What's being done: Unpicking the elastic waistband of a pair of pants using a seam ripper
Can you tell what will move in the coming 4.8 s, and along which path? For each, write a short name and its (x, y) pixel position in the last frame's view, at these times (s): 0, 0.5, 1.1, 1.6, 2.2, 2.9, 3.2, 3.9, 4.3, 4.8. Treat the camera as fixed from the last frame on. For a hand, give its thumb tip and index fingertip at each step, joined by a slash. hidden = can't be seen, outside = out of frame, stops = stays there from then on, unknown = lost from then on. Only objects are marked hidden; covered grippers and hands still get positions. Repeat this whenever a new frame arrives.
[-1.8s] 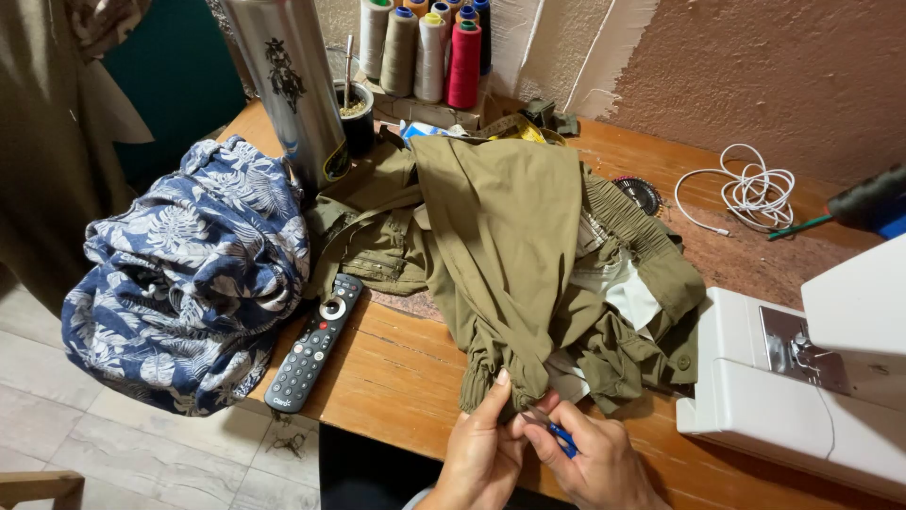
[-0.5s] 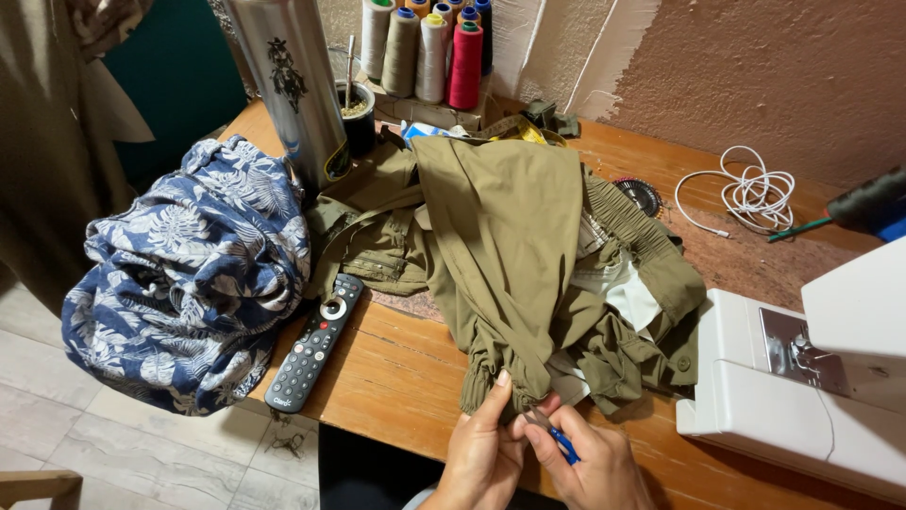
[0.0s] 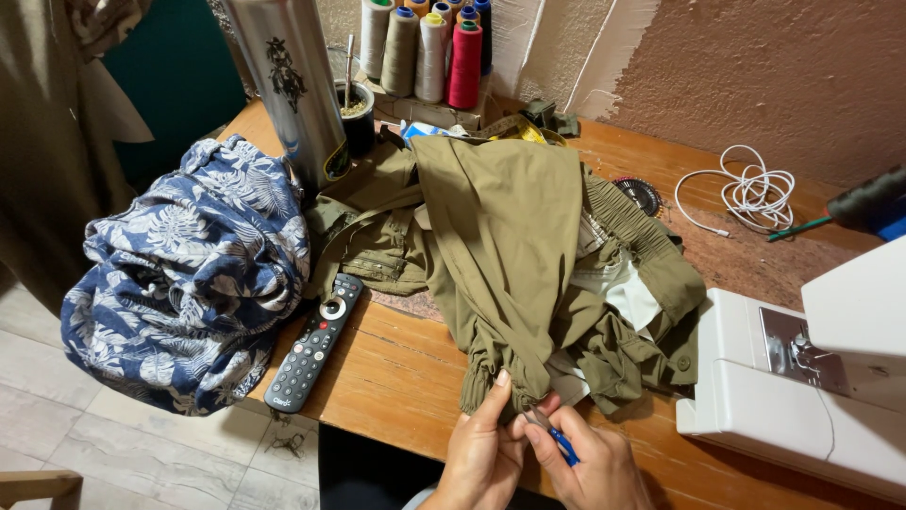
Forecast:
blue thread snips: (556, 435) (554, 435) (552, 434) (554, 432) (557, 434) (573, 386) (565, 382) (574, 379) (574, 385) (591, 395)
left hand: (507, 375)/(525, 369) (508, 373)/(527, 370) (508, 373)/(526, 369) (505, 372)/(527, 371) (505, 375)/(520, 369) (536, 404)/(525, 381) (530, 405)/(522, 380) (512, 401)/(524, 369) (515, 393)/(523, 369) (506, 383)/(510, 365)
right hand: (534, 430)/(549, 442) (534, 430)/(547, 443) (533, 429)/(543, 439) (529, 431)/(546, 435) (534, 430)/(538, 427) (547, 379)/(554, 397) (550, 390)/(545, 399) (552, 384)/(533, 357) (546, 398)/(544, 402) (558, 406)/(554, 404)

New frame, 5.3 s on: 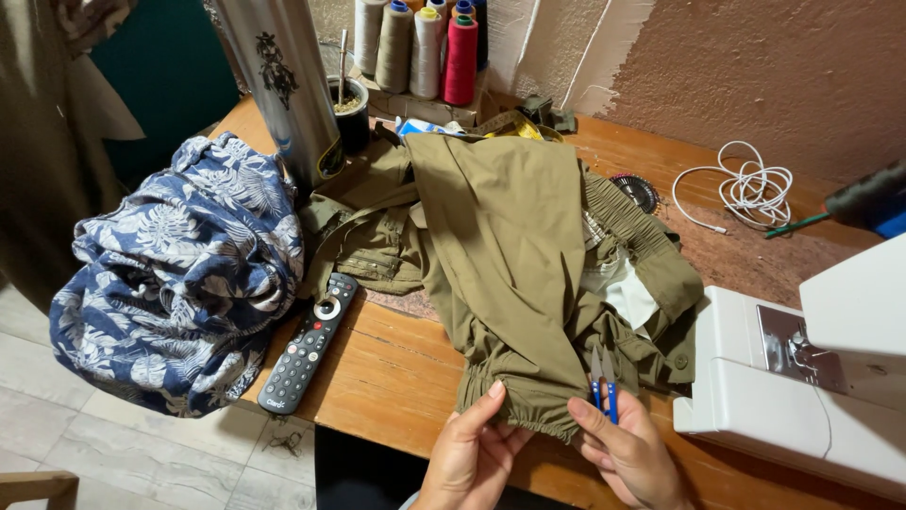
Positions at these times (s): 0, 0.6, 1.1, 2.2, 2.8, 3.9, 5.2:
blue thread snips: (603, 388) (583, 402) (602, 411) (549, 428) (549, 432) (552, 429) (552, 425)
right hand: (572, 404)/(583, 406) (550, 405)/(555, 387) (614, 398)/(577, 409) (533, 418)/(538, 434) (527, 411)/(534, 424) stops

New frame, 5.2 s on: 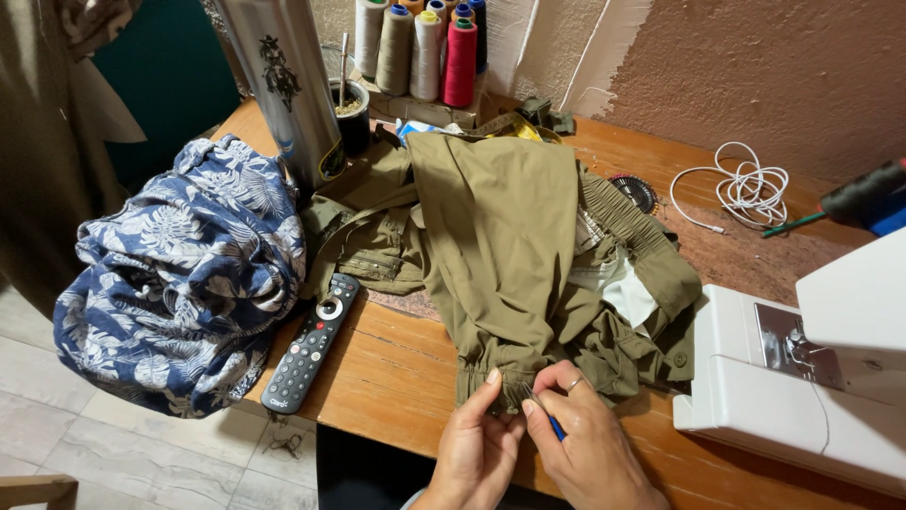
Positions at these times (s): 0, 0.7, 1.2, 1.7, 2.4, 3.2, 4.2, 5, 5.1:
blue thread snips: (552, 421) (552, 421) (550, 422) (555, 417) (571, 410) (574, 390) (573, 390) (558, 429) (557, 427)
right hand: (529, 402)/(536, 421) (528, 401)/(535, 419) (528, 401)/(539, 423) (531, 396)/(538, 413) (547, 403)/(543, 427) (540, 398)/(544, 376) (543, 395)/(541, 384) (540, 415)/(545, 432) (540, 414)/(538, 435)

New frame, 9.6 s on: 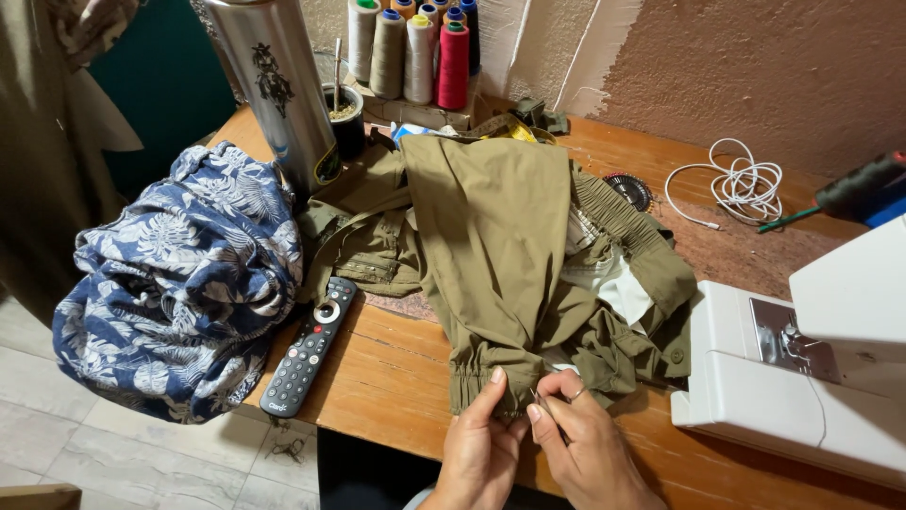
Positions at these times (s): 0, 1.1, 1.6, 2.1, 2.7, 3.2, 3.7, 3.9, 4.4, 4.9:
right hand: (534, 409)/(538, 431) (532, 404)/(538, 419) (535, 403)/(540, 421) (530, 408)/(530, 417) (527, 403)/(537, 424) (528, 402)/(531, 409) (525, 401)/(532, 418) stops

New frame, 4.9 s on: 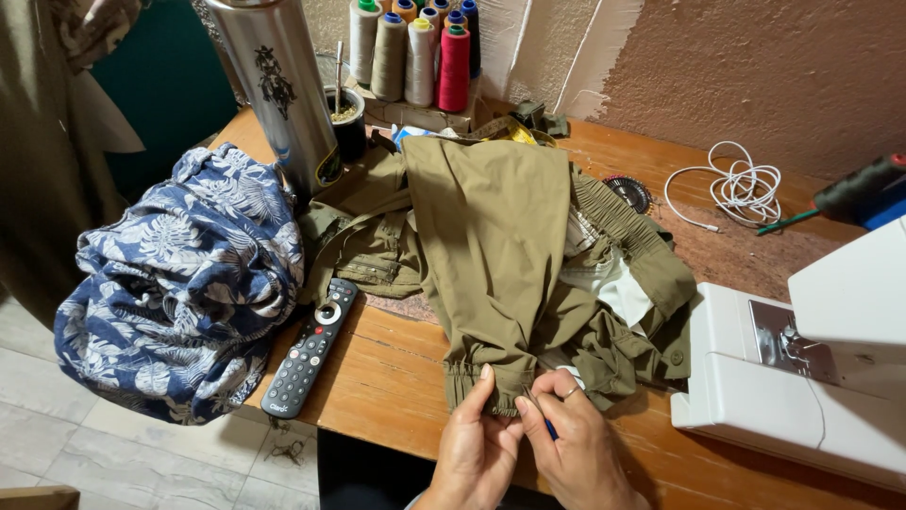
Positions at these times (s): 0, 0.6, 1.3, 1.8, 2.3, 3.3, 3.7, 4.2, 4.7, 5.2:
left hand: (490, 368)/(505, 359) (493, 369)/(511, 366) (494, 369)/(511, 365) (496, 373)/(509, 361) (500, 375)/(509, 360) (502, 377)/(506, 364) stops
right hand: (524, 401)/(534, 421) (525, 397)/(535, 422) (529, 394)/(536, 424) (543, 381)/(543, 420) (533, 404)/(540, 421) (524, 391)/(537, 412) (531, 387)/(534, 413) (521, 394)/(540, 420) (524, 389)/(543, 417) (529, 389)/(542, 416)

